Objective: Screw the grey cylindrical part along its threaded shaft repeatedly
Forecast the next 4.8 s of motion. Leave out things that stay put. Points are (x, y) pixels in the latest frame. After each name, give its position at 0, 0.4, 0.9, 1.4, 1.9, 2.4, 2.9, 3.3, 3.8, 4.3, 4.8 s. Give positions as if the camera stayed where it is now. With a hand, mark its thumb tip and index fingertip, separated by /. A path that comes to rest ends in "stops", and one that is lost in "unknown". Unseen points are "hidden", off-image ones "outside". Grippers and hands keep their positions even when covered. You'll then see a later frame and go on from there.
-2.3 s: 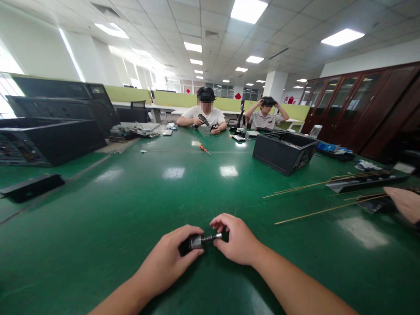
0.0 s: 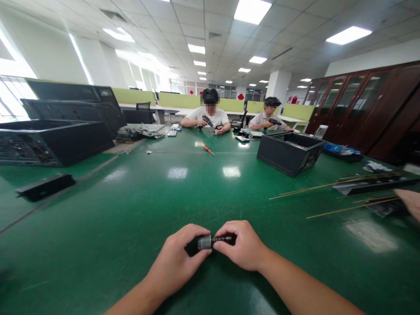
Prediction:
grey cylindrical part with black threaded shaft: (209, 242) (209, 240) (209, 240) (208, 239) (208, 238) (208, 238) (207, 238) (206, 235) stops
left hand: (207, 246)/(210, 239) (207, 247)/(210, 239) (207, 246)/(210, 237) (206, 246)/(209, 236) (205, 245)/(208, 235) (205, 245)/(207, 235) (204, 244)/(206, 233) (203, 243)/(205, 230) (203, 241)/(205, 229) stops
right hand: (216, 245)/(215, 243) (216, 245)/(214, 242) (216, 244)/(215, 241) (216, 243)/(215, 241) (217, 242)/(216, 241) (217, 241)/(216, 240) (218, 240)/(217, 239) (218, 239)/(217, 238) stops

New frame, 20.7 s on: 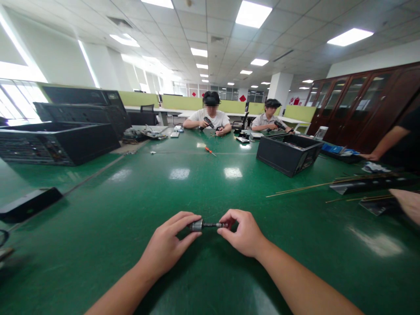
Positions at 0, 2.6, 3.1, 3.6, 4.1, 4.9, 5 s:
grey cylindrical part with black threaded shaft: (205, 226) hidden hidden hidden (182, 232) (213, 226) (212, 225)
right hand: (220, 231)/(220, 227) (226, 211)/(215, 227) (227, 204)/(224, 221) (221, 221)/(230, 222) (226, 223)/(228, 214) (219, 233)/(215, 222) (219, 231)/(214, 223)

